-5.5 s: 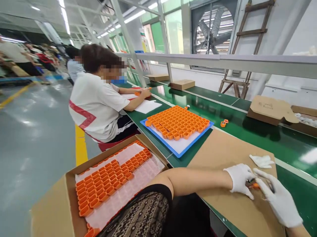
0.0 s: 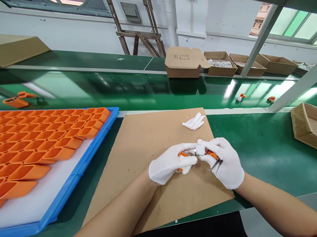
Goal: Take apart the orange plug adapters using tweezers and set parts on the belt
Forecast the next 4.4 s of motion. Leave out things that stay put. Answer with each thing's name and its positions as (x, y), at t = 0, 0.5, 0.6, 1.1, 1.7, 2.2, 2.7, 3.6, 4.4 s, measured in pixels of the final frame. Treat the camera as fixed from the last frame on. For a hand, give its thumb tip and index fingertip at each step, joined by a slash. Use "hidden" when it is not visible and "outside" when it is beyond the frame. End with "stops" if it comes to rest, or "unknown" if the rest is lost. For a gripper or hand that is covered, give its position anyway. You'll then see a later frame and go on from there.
metal tweezers: (217, 163) (222, 156) (223, 152) (222, 153) (226, 157) (228, 166) (224, 171) (219, 179) (223, 167)
hollow orange adapter shell: (182, 160) (184, 147) (182, 142) (180, 143) (184, 144) (189, 151) (190, 154) (193, 156) (192, 157)
orange and white plug insert: (206, 153) (211, 149) (209, 146) (209, 146) (213, 147) (213, 153) (208, 156) (207, 158) (211, 154)
left hand: (201, 162)/(198, 159) (197, 147)/(193, 139) (189, 147)/(186, 134) (189, 146)/(181, 136) (188, 148)/(188, 136) (191, 159)/(193, 144) (194, 164)/(198, 147) (198, 165)/(202, 148) (192, 161)/(206, 151)
right hand: (202, 155)/(197, 141) (206, 151)/(203, 144) (205, 149)/(205, 139) (205, 149)/(203, 138) (210, 150)/(209, 136) (208, 155)/(206, 140) (204, 161)/(197, 152) (207, 158)/(201, 147) (208, 156)/(204, 142)

